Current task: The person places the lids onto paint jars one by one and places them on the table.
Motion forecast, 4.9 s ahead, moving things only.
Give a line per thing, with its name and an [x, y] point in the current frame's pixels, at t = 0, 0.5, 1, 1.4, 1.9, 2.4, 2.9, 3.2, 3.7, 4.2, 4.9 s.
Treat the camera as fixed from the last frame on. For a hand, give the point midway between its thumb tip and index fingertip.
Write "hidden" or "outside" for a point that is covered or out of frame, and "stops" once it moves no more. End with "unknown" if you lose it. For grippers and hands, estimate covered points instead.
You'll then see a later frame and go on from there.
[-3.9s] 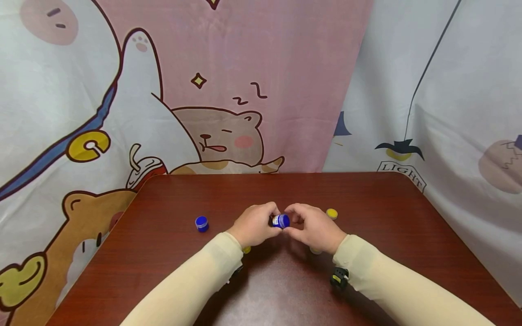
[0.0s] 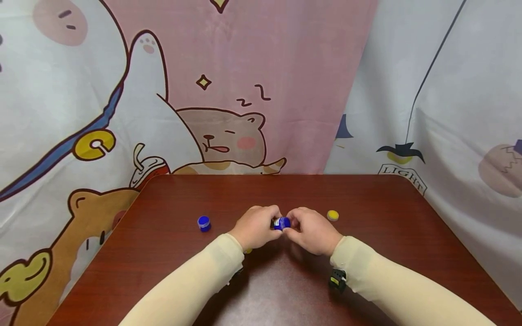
small blue paint jar: [278, 224] [278, 223] [276, 222] [255, 221] [225, 219] [198, 227] [199, 244] stops
blue jar lid: [285, 223] [285, 222] [281, 220] [258, 217] [225, 215] [199, 224] [199, 240] stops
left hand: [284, 229] [285, 226] [284, 223] [264, 222] [233, 220] [207, 228] [205, 247] [206, 247] [205, 248] [207, 239] [251, 251]
right hand: [289, 230] [289, 229] [287, 226] [302, 219] [326, 213] [340, 209] [347, 204] [349, 204] [348, 206] [349, 207] [342, 208]

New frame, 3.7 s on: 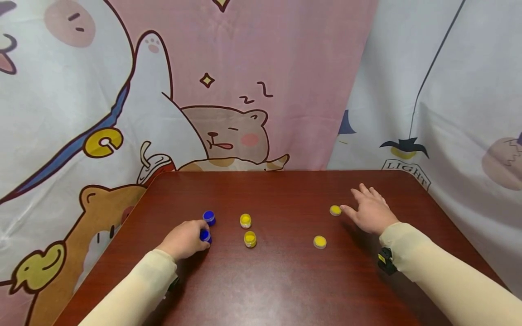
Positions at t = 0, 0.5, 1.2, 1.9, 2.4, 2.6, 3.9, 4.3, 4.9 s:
small yellow paint jar: [250, 239] [250, 239] [250, 239] [253, 239] [254, 240] [254, 240] [255, 239] [254, 238] [259, 231]
yellow jar lid: [335, 210] [335, 210] [335, 210] [335, 210] [334, 211] [333, 211] [333, 211] [332, 211] [317, 210]
left hand: [210, 242] [212, 233] [254, 245] [256, 245] [256, 245] [256, 245] [256, 245] [257, 243] [263, 236]
right hand: [350, 200] [351, 202] [344, 203] [337, 209] [337, 212] [337, 214] [337, 214] [337, 213] [320, 211]

